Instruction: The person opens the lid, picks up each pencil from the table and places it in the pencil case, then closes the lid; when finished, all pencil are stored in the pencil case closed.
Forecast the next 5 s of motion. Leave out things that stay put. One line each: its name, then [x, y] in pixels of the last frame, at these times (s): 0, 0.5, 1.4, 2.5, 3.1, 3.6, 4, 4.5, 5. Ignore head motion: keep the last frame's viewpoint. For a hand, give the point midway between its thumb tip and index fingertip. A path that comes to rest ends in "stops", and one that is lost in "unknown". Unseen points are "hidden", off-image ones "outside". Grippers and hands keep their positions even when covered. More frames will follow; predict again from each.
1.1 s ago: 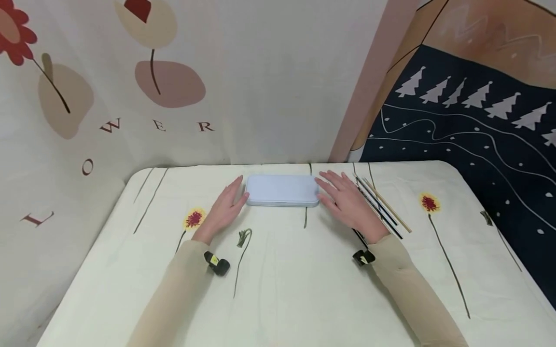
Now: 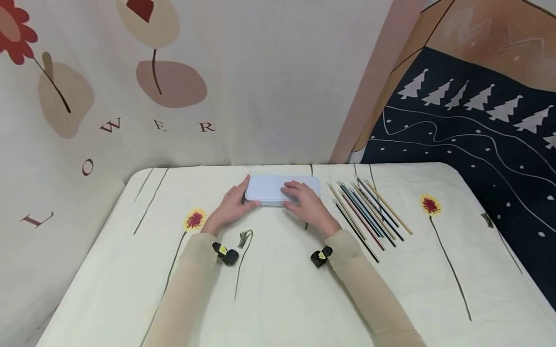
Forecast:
right hand: [275, 195] [278, 192] [279, 195] [281, 195] [293, 191] [302, 185] [306, 171] [308, 154] [310, 154]

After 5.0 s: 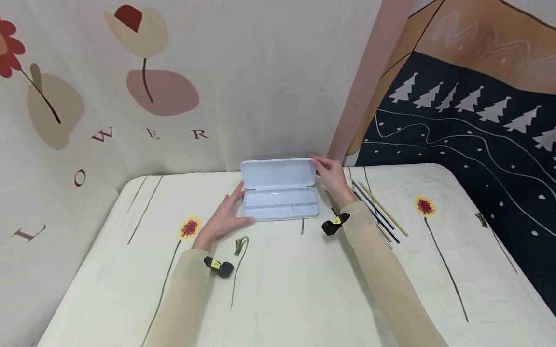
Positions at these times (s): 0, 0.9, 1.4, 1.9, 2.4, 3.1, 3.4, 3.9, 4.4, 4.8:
yellow pencil: [385, 209] [385, 209] [385, 209] [385, 209] [383, 209] [377, 203] [376, 202] [371, 202] [355, 196] [336, 194]
right hand: [304, 159] [348, 170] [368, 182] [380, 200] [381, 210] [381, 209] [383, 208] [380, 208] [360, 200] [342, 198]

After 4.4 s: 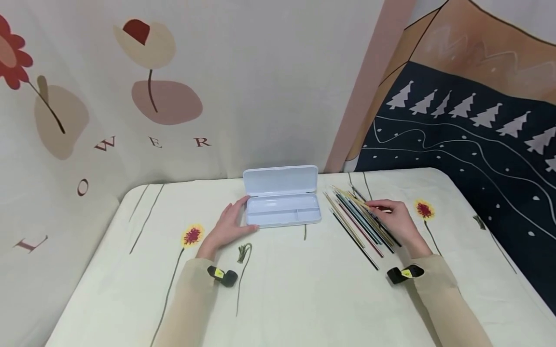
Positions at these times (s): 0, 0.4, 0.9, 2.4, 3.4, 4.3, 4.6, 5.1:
yellow pencil: [356, 200] [338, 199] [325, 200] [285, 204] [283, 209] stops
right hand: [362, 205] [344, 203] [332, 204] [287, 202] [284, 205] [298, 200] [307, 201] [324, 200]

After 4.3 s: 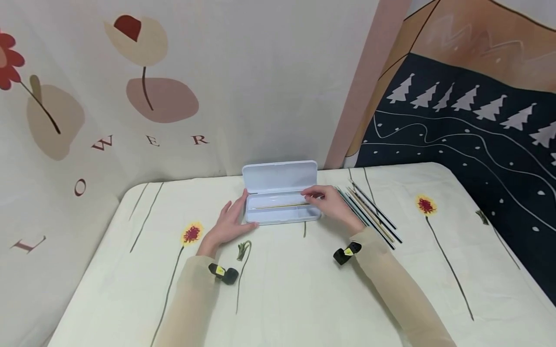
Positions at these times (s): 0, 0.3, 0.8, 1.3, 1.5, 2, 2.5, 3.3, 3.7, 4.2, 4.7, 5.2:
dark patterned pencil: [374, 205] [374, 205] [374, 205] [374, 205] [374, 205] [374, 205] [375, 205] [372, 200] [373, 199] [367, 196] [353, 197] [336, 198]
right hand: [297, 197] [307, 198] [324, 197] [344, 193] [352, 191] [371, 195] [372, 205] [375, 206] [380, 206] [375, 203] [363, 203] [348, 204]

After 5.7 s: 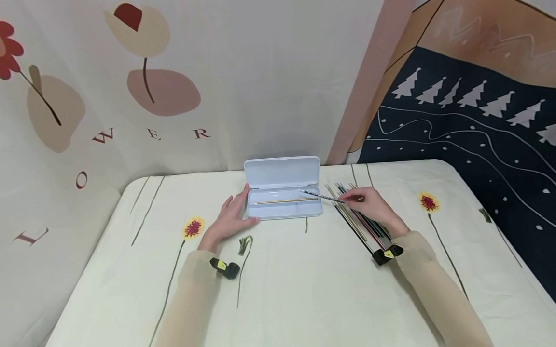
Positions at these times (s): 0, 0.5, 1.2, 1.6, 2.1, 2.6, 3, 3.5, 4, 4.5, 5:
dark patterned pencil: [326, 198] [309, 195] [287, 194] [281, 194] [281, 200] [282, 202] [286, 201] stops
right hand: [335, 201] [320, 196] [297, 195] [289, 193] [287, 197] [288, 197] [297, 191] [312, 189] [329, 190] [345, 191] [360, 194]

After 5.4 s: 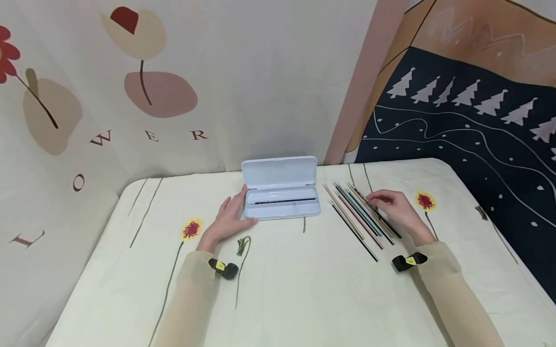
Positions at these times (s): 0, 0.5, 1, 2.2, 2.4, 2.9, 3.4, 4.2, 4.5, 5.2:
dark navy pencil: [378, 211] [378, 211] [375, 209] [365, 203] [360, 200] [351, 200] [338, 201] [314, 196] [304, 197] [282, 196]
right hand: [364, 198] [366, 204] [365, 205] [364, 204] [361, 204] [351, 203] [337, 202] [316, 198] [304, 197] [278, 195]

